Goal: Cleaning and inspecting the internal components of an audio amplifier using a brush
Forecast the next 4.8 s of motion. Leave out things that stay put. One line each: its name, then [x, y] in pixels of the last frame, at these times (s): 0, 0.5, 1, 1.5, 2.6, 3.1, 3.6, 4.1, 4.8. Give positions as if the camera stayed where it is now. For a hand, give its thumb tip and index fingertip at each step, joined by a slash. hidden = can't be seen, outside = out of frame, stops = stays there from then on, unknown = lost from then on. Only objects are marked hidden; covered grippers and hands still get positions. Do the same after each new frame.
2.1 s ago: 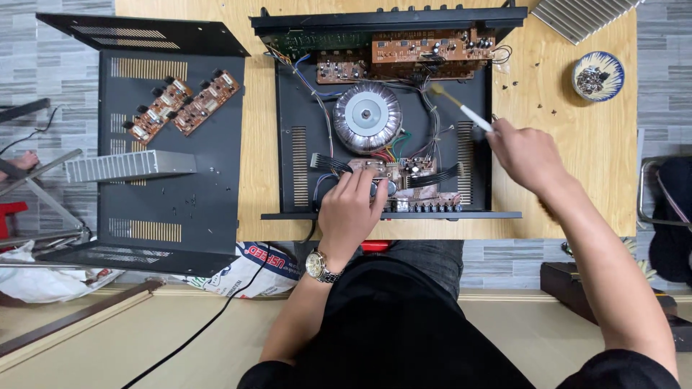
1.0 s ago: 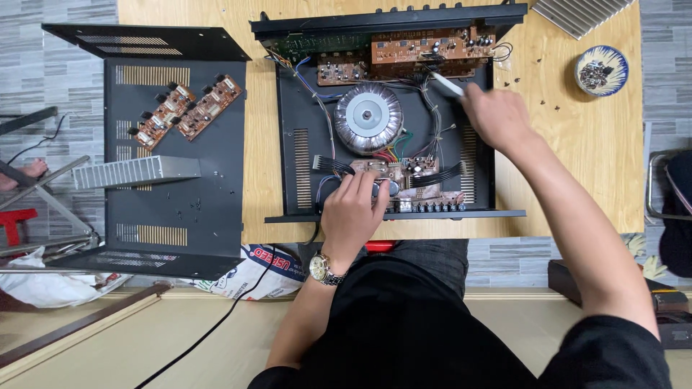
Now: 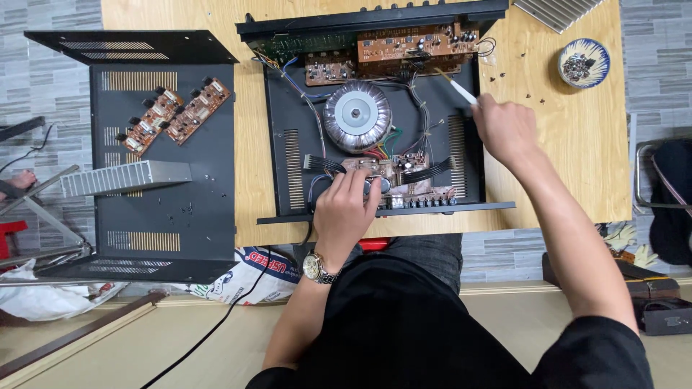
small white-handled brush: [463, 92] [464, 87] [501, 97] [486, 73] [492, 98] [489, 97] [491, 84] [489, 108] [463, 92]
right hand: [474, 110]/[483, 109] [471, 101]/[481, 101] [517, 118]/[527, 123] [495, 85]/[509, 92] [510, 116]/[522, 121] [506, 112]/[519, 118] [501, 96]/[513, 105] [509, 126]/[514, 126] [478, 111]/[488, 109]

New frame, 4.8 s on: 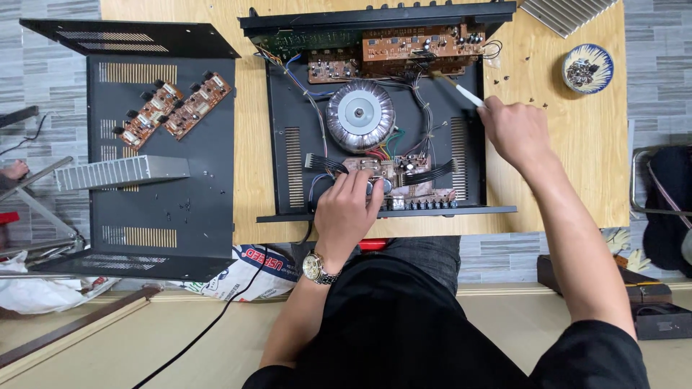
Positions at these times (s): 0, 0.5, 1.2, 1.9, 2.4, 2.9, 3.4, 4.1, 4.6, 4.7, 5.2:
small white-handled brush: [467, 94] [463, 87] [467, 95] [466, 92] [471, 92] [457, 84] [451, 87] [502, 131] [338, 213] [312, 215] [277, 173]
left hand: [382, 183]/[373, 178] [380, 183]/[372, 178] [380, 181]/[370, 176] [376, 182]/[366, 180] [381, 181]/[372, 173] [381, 183]/[371, 175] [381, 182]/[370, 176] [379, 185]/[370, 180] [362, 219]/[371, 213] [330, 214]/[346, 211] [271, 187]/[274, 171]
right hand: [482, 113]/[492, 112] [477, 104]/[484, 101] [485, 113]/[498, 118] [483, 111]/[495, 114] [485, 110]/[496, 113] [471, 101]/[478, 98] [466, 103]/[474, 102] [522, 160]/[521, 164] [369, 233]/[367, 226] [372, 233]/[368, 219] [444, 193]/[441, 191]

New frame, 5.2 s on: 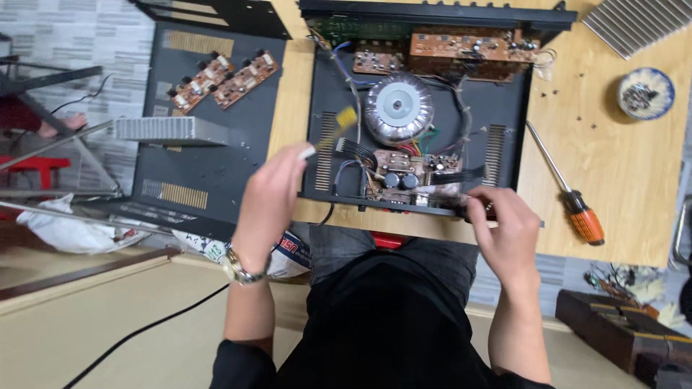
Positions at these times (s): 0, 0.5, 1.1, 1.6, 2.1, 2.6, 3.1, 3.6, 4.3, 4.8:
small white-handled brush: [314, 149] [286, 86] [282, 41] [284, 44] [291, 54] [302, 59] [303, 67] [303, 67] [301, 74] [306, 78]
left hand: [306, 161]/[311, 147] [268, 93]/[273, 84] [267, 43]/[271, 36] [270, 48]/[274, 39] [281, 56]/[280, 49] [298, 54]/[298, 63] [295, 62]/[300, 66] [297, 62]/[298, 63] [292, 74]/[285, 83] [301, 81]/[296, 98]
right hand: [473, 196]/[471, 194] [469, 183]/[468, 182] [468, 179]/[470, 179] stops

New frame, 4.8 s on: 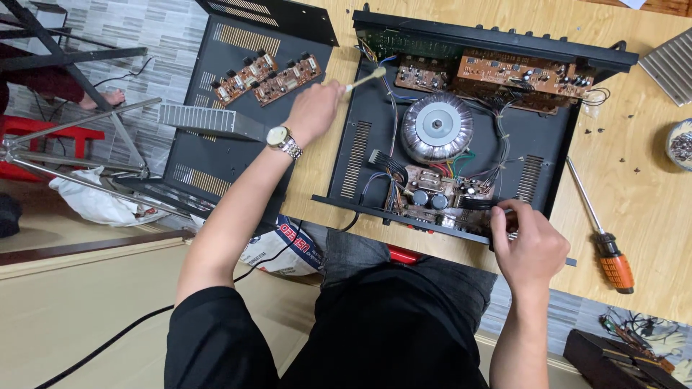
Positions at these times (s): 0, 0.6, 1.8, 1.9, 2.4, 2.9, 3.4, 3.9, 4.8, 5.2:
small white-handled brush: [350, 86] [356, 98] [368, 94] [369, 100] [356, 92] [351, 93] [350, 85] stops
left hand: [345, 90]/[337, 105] [353, 101]/[343, 113] [371, 95]/[353, 97] [373, 103]/[349, 101] [359, 94]/[342, 97] [351, 87]/[347, 107] [348, 79]/[335, 98] [355, 84]/[338, 90] [334, 97]/[342, 91] [335, 101]/[347, 97]

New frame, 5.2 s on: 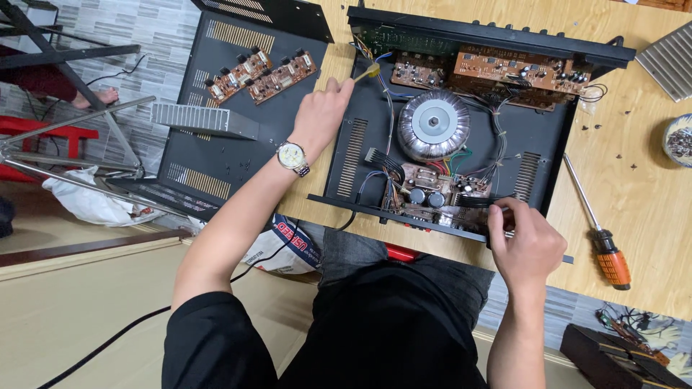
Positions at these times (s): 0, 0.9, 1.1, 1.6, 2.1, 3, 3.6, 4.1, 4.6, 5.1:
small white-handled brush: [348, 83] [345, 80] [349, 85] [358, 71] [363, 64] [353, 69] [359, 92] [368, 84] [389, 92] [383, 86]
left hand: [330, 98]/[341, 93] [330, 93]/[339, 88] [333, 96]/[341, 90] [345, 77]/[350, 74] [356, 64]/[361, 64] [331, 77]/[342, 65] [351, 96]/[353, 94] [352, 90]/[362, 84] [386, 87]/[392, 89] [370, 77]/[376, 78]

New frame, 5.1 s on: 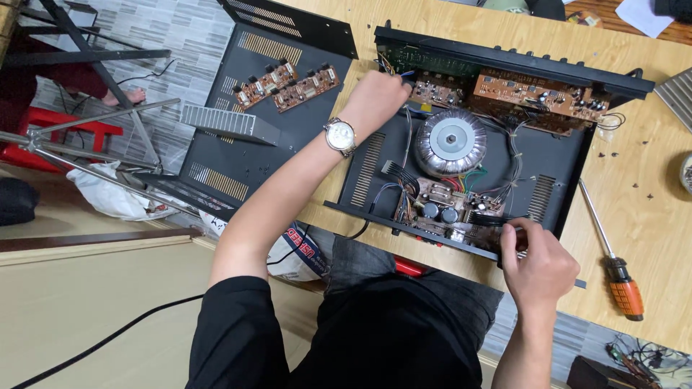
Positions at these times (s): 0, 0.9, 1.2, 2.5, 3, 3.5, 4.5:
small white-handled brush: [402, 102] [415, 97] [420, 98] [379, 109] [380, 113] [361, 144] [370, 146]
left hand: [390, 92]/[396, 94] [416, 88]/[417, 88] [419, 90]/[426, 93] [371, 114]/[374, 109] [379, 118]/[369, 113] [359, 146]/[348, 147] [367, 144]/[355, 154]

